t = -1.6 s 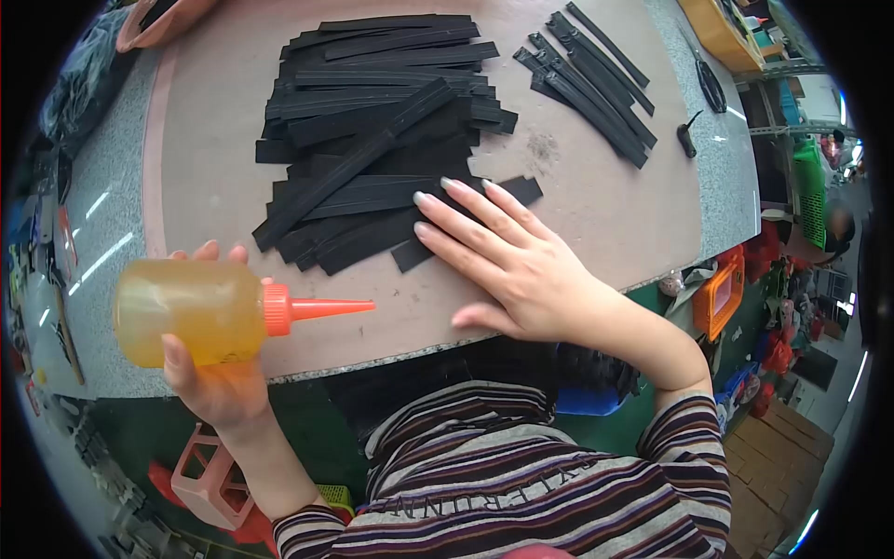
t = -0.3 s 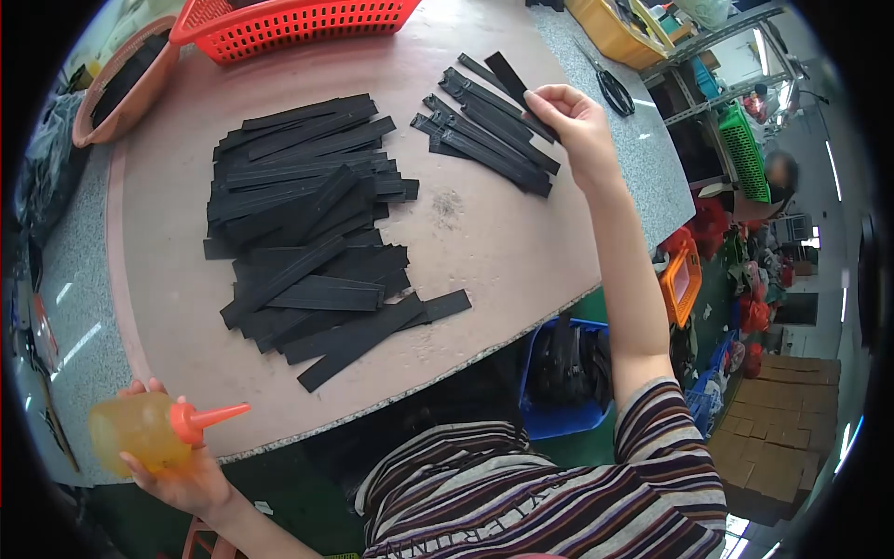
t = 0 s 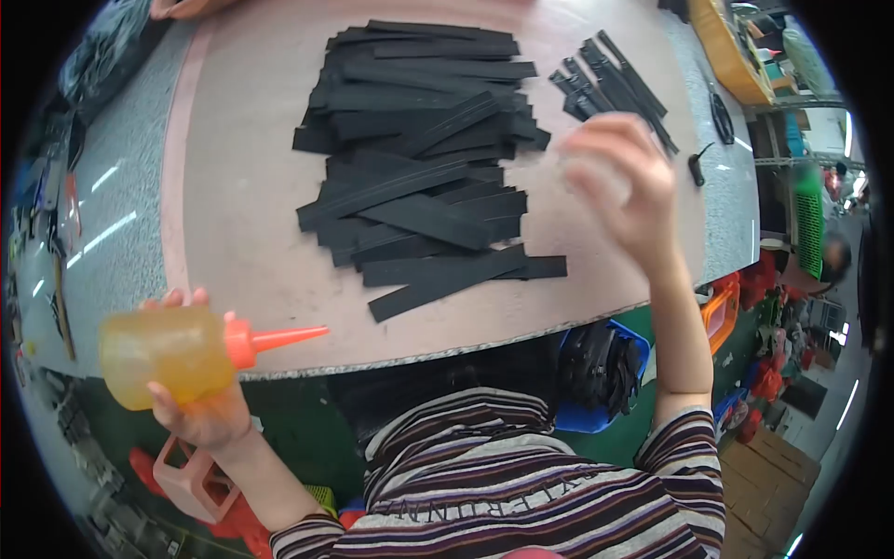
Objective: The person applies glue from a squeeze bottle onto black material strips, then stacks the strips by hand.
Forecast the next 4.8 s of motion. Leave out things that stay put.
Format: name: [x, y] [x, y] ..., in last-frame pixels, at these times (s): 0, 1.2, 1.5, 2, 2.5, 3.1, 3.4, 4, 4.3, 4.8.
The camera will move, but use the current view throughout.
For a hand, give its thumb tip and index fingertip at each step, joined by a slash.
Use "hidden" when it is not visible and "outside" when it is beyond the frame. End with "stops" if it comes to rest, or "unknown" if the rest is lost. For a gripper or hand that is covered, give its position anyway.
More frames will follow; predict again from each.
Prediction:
glue squeeze bottle with orange nozzle: [182, 355] [173, 347] [197, 335] [265, 320] [267, 330] [207, 351] [324, 326] [285, 319] [182, 329] [184, 325]
flat black strip: [447, 284] [447, 284] [451, 286] [458, 289] [456, 299] [500, 280] [513, 284] [505, 289] [647, 140] hidden
left hand: [149, 381]/[153, 298] [137, 369]/[150, 293] [148, 369]/[164, 280] [260, 345]/[227, 257] [185, 333]/[254, 242] [159, 393]/[172, 290] [339, 353]/[280, 247] [260, 351]/[240, 250] [143, 350]/[162, 278] [144, 355]/[157, 276]
right hand: [575, 170]/[578, 149] [629, 159]/[642, 154] [435, 363]/[419, 272] [439, 365]/[433, 309] [475, 304]/[482, 290] [539, 273]/[543, 244] [492, 332]/[491, 288] [504, 307]/[502, 281] [639, 147]/[643, 143] [409, 265]/[383, 200]

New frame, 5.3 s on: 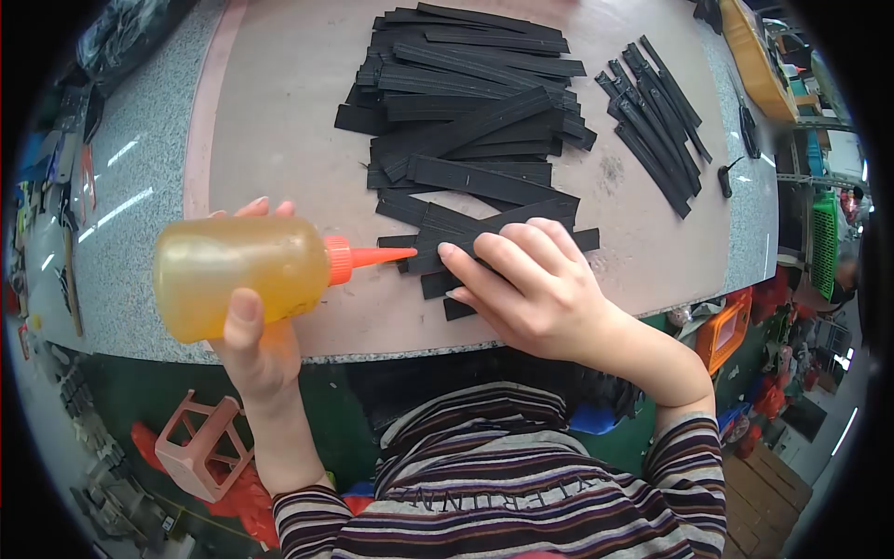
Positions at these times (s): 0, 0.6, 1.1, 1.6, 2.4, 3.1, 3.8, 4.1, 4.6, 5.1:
glue squeeze bottle with orange nozzle: [254, 270] [225, 282] [185, 304] [240, 246] [220, 260] [195, 267] [289, 214] [279, 228] [185, 248] [192, 247]
flat black strip: [489, 257] [479, 252] [598, 191] hidden hidden hidden hidden hidden hidden hidden
flat black strip: hidden hidden [519, 256] [508, 255] [501, 259] [675, 130] hidden hidden hidden hidden
left hand: [230, 290]/[221, 209] [183, 302]/[191, 224] [138, 321]/[164, 244] [194, 260]/[209, 181] [173, 272]/[191, 201] [149, 282]/[177, 211] [277, 212]/[260, 152] [245, 223]/[238, 167] [142, 260]/[178, 188] [152, 267]/[192, 190]
right hand: [470, 297]/[462, 250] [489, 280]/[470, 246] [609, 197]/[620, 190] [524, 260]/[528, 231] [501, 273]/[506, 242] [682, 140]/[683, 138] [507, 283]/[487, 240] [506, 278]/[490, 239] [548, 242]/[559, 230] [556, 246]/[571, 248]

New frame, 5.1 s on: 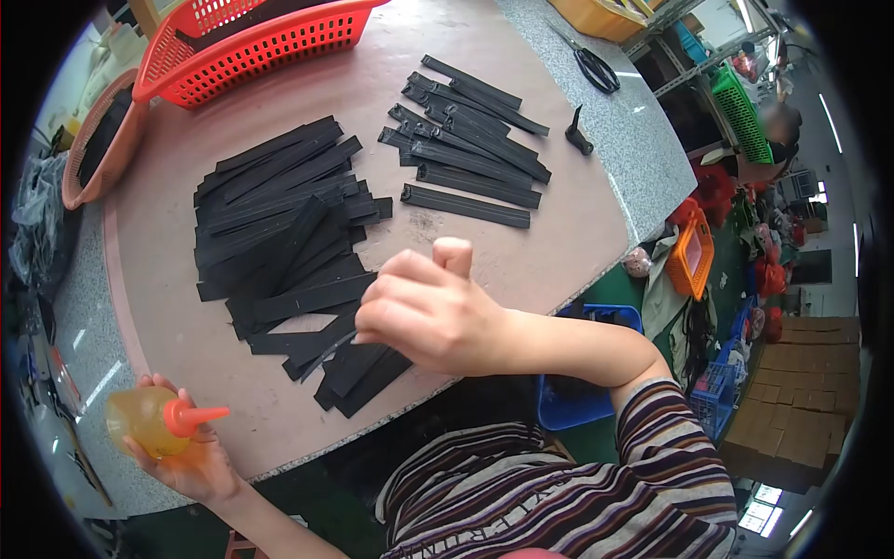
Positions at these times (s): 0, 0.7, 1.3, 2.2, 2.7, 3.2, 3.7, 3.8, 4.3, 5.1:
glue squeeze bottle with orange nozzle: [154, 419] [194, 422] [229, 414] [241, 372] [166, 436] [161, 435] [168, 423] [170, 427] [154, 417] [158, 420]
curled black strip: [577, 134] [577, 134] [577, 134] [577, 134] [577, 134] [573, 126] [500, 187] [483, 212] [417, 315] [407, 405]
left hand: [134, 441]/[138, 380] [166, 446]/[161, 383] [226, 427]/[191, 371] [179, 386]/[222, 321] [145, 451]/[146, 392] [145, 451]/[144, 392] [143, 433]/[157, 384] [143, 437]/[160, 384] [151, 445]/[173, 374] [395, 420]/[381, 414]
right hand: [365, 333]/[375, 330] [397, 413]/[339, 374] [389, 415]/[339, 367] [388, 366]/[395, 358] [571, 141]/[574, 141] [578, 145]/[585, 138] [546, 203]/[534, 194] [530, 220]/[522, 211] [459, 298]/[451, 296] [411, 396]/[401, 382]

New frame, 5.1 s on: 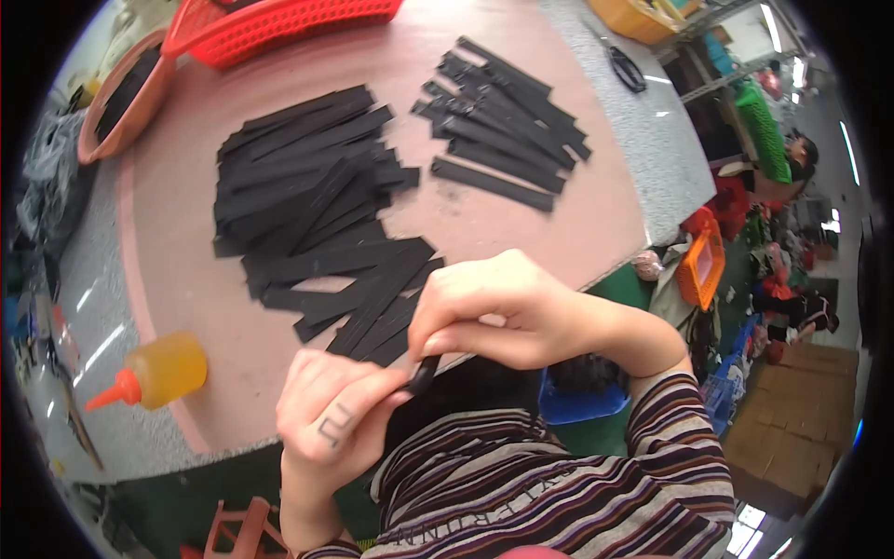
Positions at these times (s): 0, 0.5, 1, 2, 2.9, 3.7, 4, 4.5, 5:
glue squeeze bottle with orange nozzle: [161, 372] [161, 372] [162, 359] [230, 373] [214, 339] [200, 346] [216, 314] [177, 334] [198, 294]
curled black strip: [423, 373] [577, 38] [571, 47] stops
flat black strip: hidden hidden hidden [376, 285] hidden [377, 285] [375, 287] [379, 287] [470, 210]
left hand: [409, 388]/[397, 379] [244, 434]/[275, 365] [135, 401]/[158, 317] [222, 387]/[202, 335] [160, 357]/[203, 288] [185, 365]/[179, 304] [210, 316]/[202, 276] [142, 353]/[158, 290] [149, 314]/[191, 256]
right hand: [432, 360]/[423, 345] [582, 49]/[588, 32] [412, 380]/[360, 316] [388, 376]/[363, 329] [397, 319]/[397, 307] [396, 319]/[360, 293] [397, 317]/[358, 287] [398, 309]/[370, 287] [447, 195]/[454, 185]

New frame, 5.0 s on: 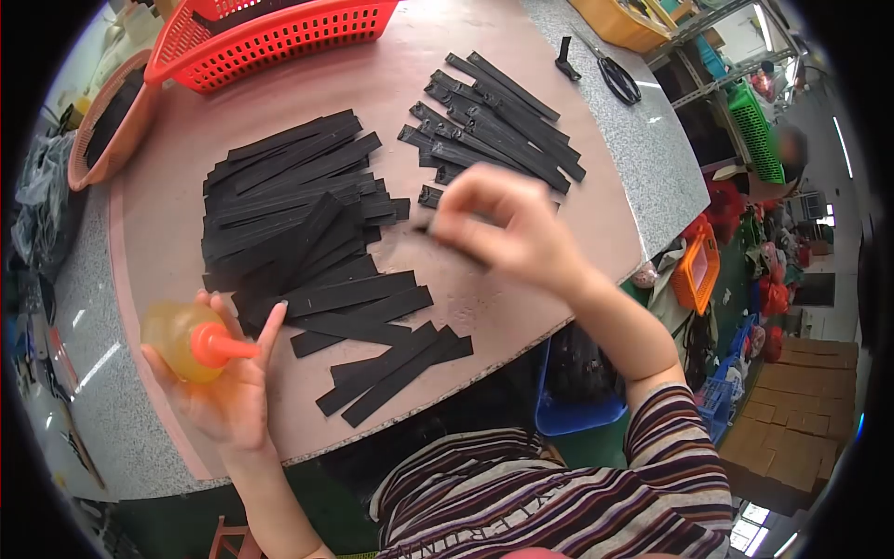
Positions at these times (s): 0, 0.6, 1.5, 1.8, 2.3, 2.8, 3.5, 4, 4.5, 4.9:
glue squeeze bottle with orange nozzle: [190, 341] [171, 367] [188, 335] [171, 350] [219, 395] [221, 394] [168, 383] [170, 356] [165, 353] [170, 331]
flat black strip: hidden hidden [326, 255] [369, 333] [384, 320] [382, 319] [478, 229] [488, 232] stops
flat black strip: [349, 293] [331, 295] [334, 291] [335, 290] [335, 290] [335, 290] [335, 290] [334, 289] [336, 289] [338, 300]
left hand: [144, 358]/[181, 301] [148, 374]/[143, 329] [135, 352]/[178, 295] [126, 371]/[158, 307] [213, 407]/[192, 348] [214, 406]/[201, 348] [132, 401]/[150, 342] [151, 354]/[143, 315] [141, 357]/[140, 316] [127, 348]/[157, 294]
right hand: [436, 232]/[444, 221] [355, 330]/[313, 309] [326, 269]/[328, 264] [372, 329]/[355, 316] [373, 361]/[346, 348] [374, 362]/[345, 349] [482, 226]/[486, 215] [340, 326]/[306, 302] [340, 325]/[305, 307] [351, 306]/[349, 292]

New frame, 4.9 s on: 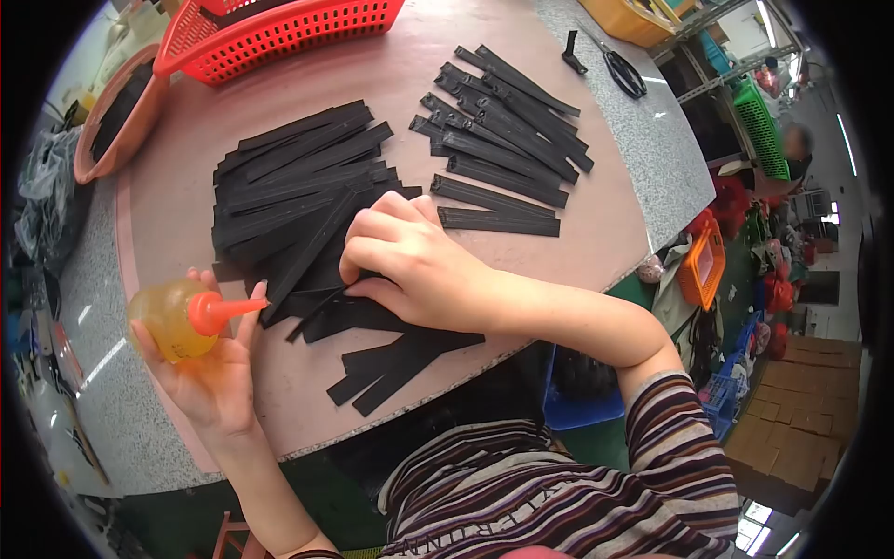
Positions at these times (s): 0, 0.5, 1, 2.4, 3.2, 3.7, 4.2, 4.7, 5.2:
glue squeeze bottle with orange nozzle: [179, 319] [166, 335] [165, 375] [173, 415] [202, 421] [227, 382] [170, 421] [159, 424] [179, 401]
flat black strip: [349, 288] [405, 326] [548, 99] hidden hidden hidden hidden hidden hidden
flat black strip: hidden hidden hidden [352, 346] [372, 342] [385, 338] [386, 342] [505, 205] [469, 219]
flat black strip: hidden hidden [311, 304] [311, 304] [311, 304] [311, 304] [311, 304] [311, 304] [296, 315]
left hand: [135, 336]/[166, 282] [130, 353]/[152, 295] [132, 394]/[152, 338] [139, 437]/[147, 378] [162, 462]/[174, 372] [224, 388]/[206, 335] [139, 447]/[146, 375] [137, 450]/[145, 382] [157, 408]/[153, 365]
right hand: [363, 293]/[361, 278] [423, 321]/[426, 306] [556, 95]/[567, 88] [397, 350]/[384, 289] [382, 362]/[370, 344] [400, 373]/[363, 356] [404, 357]/[381, 335] [508, 219]/[508, 191] [323, 355]/[301, 340]

